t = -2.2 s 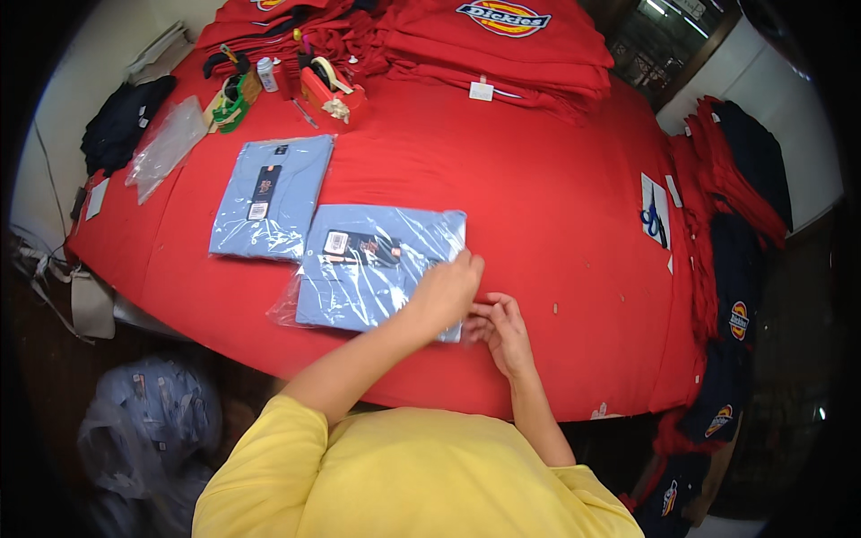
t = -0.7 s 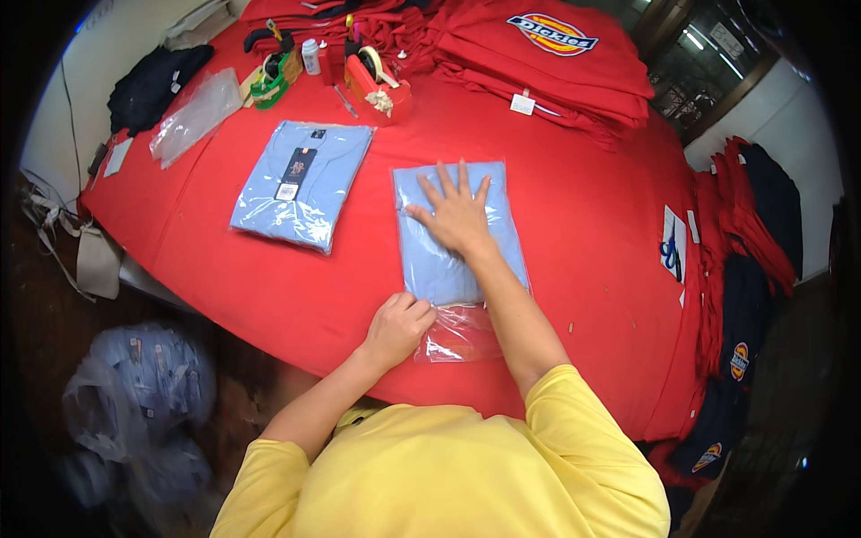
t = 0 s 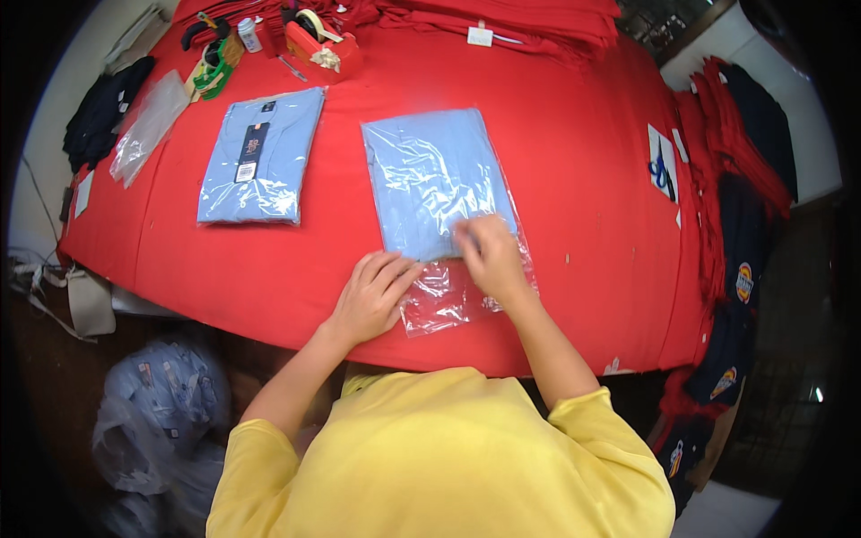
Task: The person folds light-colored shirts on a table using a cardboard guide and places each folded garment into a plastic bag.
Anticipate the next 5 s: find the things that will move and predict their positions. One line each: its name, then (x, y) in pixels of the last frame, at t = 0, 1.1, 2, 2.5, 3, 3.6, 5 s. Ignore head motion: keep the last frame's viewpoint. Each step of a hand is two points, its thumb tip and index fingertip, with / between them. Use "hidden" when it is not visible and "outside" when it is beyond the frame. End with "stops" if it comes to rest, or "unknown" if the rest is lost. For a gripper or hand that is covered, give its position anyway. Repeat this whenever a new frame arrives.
folded light blue shirt in clear plastic bag: (437, 186) (449, 205) (448, 206) (454, 210) (459, 213) (462, 213) (455, 217)
left hand: (400, 297)/(418, 270) (410, 313)/(450, 315) (480, 311)/(503, 302) (481, 321)/(504, 314) (482, 322)/(503, 316) (481, 324)/(503, 318) (483, 307)/(504, 295)
right hand: (455, 248)/(455, 228) (481, 345)/(475, 330) (482, 339)/(482, 337) (512, 368)/(510, 355) (521, 357)/(519, 349) (537, 354)/(538, 347) (558, 312)/(558, 293)

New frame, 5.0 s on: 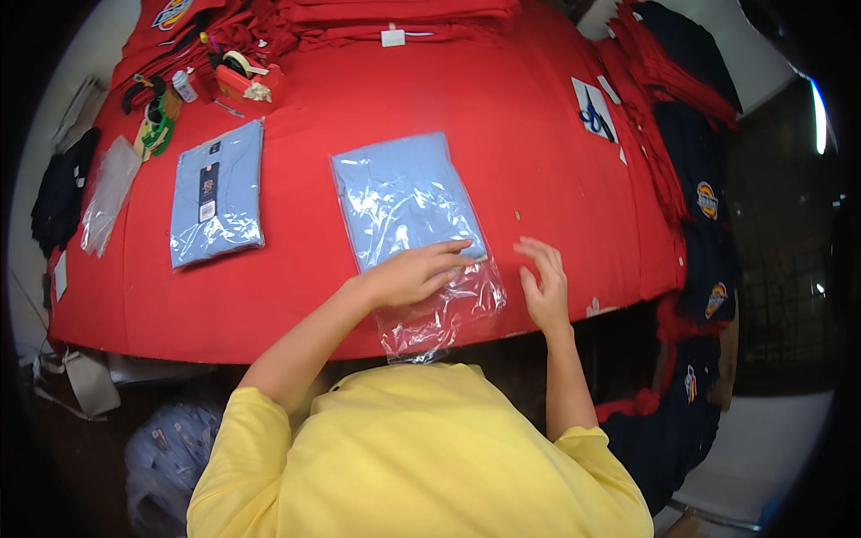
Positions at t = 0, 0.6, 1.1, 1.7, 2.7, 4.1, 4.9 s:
folded light blue shirt in clear plastic bag: (405, 203) (411, 218) (410, 216) (408, 216) (415, 210) (427, 208) (420, 225)
left hand: (450, 279)/(467, 264) (386, 344)/(389, 315) (382, 317)/(382, 308) (358, 264)/(360, 274) (404, 166)/(409, 144) (412, 275)/(397, 242) (283, 234)/(259, 248)
right hand: (523, 268)/(519, 250) (374, 215)/(382, 171) (522, 258)/(494, 237) (466, 217)/(466, 223) (390, 248)/(396, 197) (435, 280)/(420, 247) (477, 224)/(482, 188)

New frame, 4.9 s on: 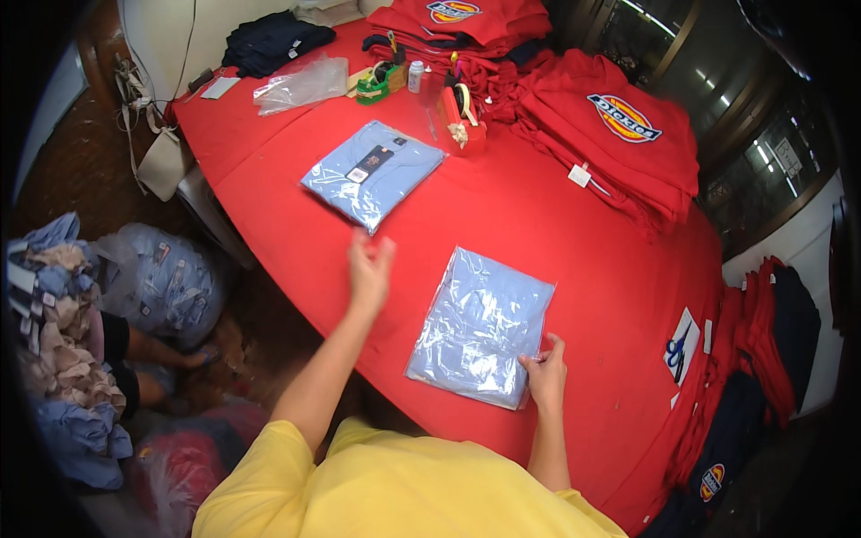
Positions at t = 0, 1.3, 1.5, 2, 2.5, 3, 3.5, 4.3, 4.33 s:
folded light blue shirt in clear plastic bag: (482, 327) (500, 372) (494, 388) (462, 395) (461, 395) (476, 393) (479, 368) (478, 363) (478, 361)
folded light blue shirt in clear plastic bag: (373, 172) (379, 393) (368, 413) (245, 499) (199, 494) (215, 459) (66, 328) hidden hidden
left hand: (388, 242)/(364, 235) (342, 381)/(351, 375) (334, 412)/(342, 403) (244, 501)/(242, 487) (188, 491)/(186, 477) (196, 449)/(207, 445) (55, 312)/(64, 320) (300, 448)/(299, 442) (299, 447)/(299, 441)
right hand: (521, 361)/(548, 339) (534, 406)/(530, 394) (523, 411)/(518, 396) (515, 415)/(505, 401) (513, 413)/(503, 399) (515, 406)/(510, 387) (498, 392)/(506, 381) (501, 400)/(504, 382) (502, 402)/(505, 383)

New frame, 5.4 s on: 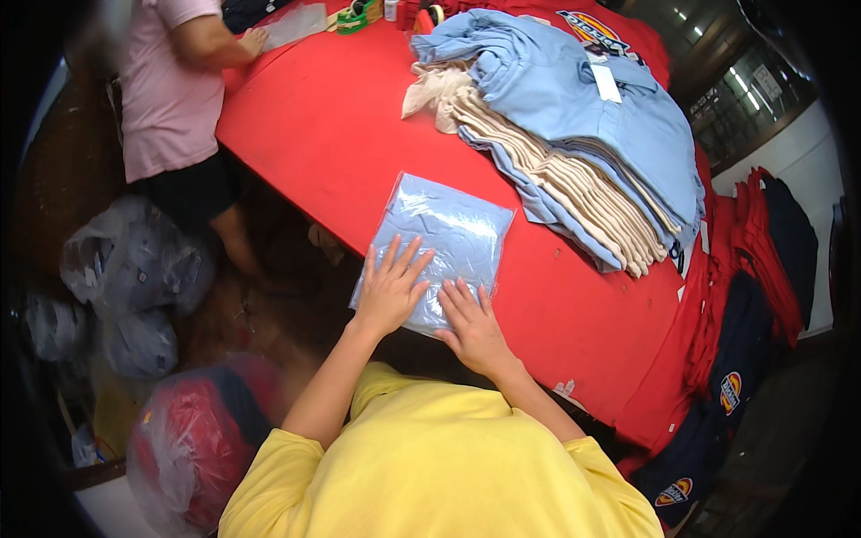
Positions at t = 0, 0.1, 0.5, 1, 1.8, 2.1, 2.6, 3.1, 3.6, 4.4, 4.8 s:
folded light blue shirt in clear plastic bag: (437, 253) (434, 254) (427, 256) (429, 261) (453, 250) (452, 250) (454, 256) (455, 250) (479, 213) (466, 259) (463, 259)
left hand: (424, 283)/(427, 253) (421, 285)/(423, 252) (351, 269)/(361, 248) (352, 262)/(354, 248) (396, 214)/(400, 207) (394, 214)/(398, 202) (401, 218)/(404, 207) (396, 215)/(398, 202) (391, 208)/(399, 198) (484, 237)/(499, 223) (480, 237)/(494, 224)
right hand: (443, 331)/(445, 295) (442, 339)/(450, 296) (458, 347)/(471, 301) (502, 308)/(499, 290) (518, 257)/(516, 241) (513, 258)/(512, 242) (521, 260)/(518, 248) (521, 268)/(526, 246) (556, 245)/(554, 234) (509, 263)/(512, 257) (516, 292)/(516, 286)

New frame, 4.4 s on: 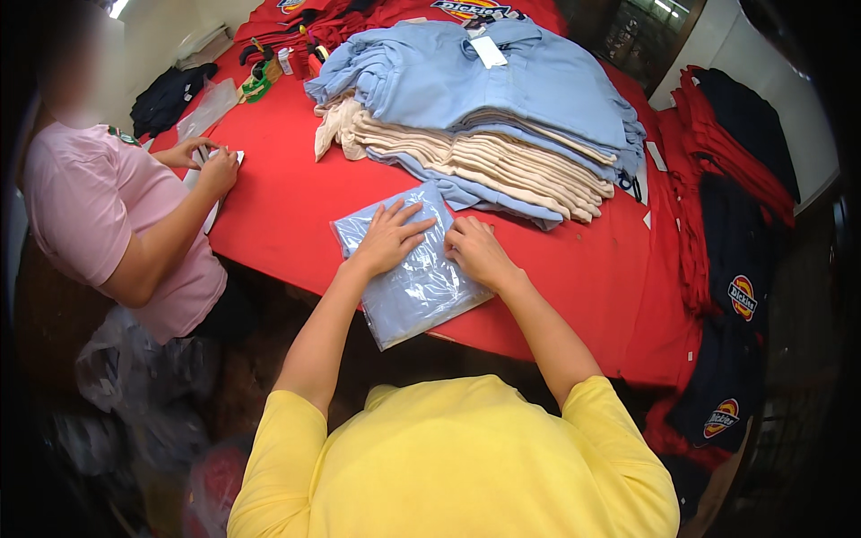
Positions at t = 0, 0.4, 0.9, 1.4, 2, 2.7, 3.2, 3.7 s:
folded light blue shirt in clear plastic bag: (410, 265) (404, 265) (408, 259) (403, 266) (388, 266) (383, 232) (383, 229) (375, 232)
left hand: (421, 239)/(432, 221) (418, 240)/(429, 223) (404, 218)/(404, 194) (381, 216)/(364, 193) (362, 225)/(356, 205) (301, 212)/(305, 204) (408, 333)/(412, 315) (378, 326)/(380, 315)
right hand: (452, 255)/(452, 248) (458, 279)/(455, 274) (524, 340)/(527, 336) (476, 321)/(485, 303) (452, 295)/(459, 288) (432, 318)/(413, 294) (422, 328)/(419, 306) (409, 313)/(397, 287)

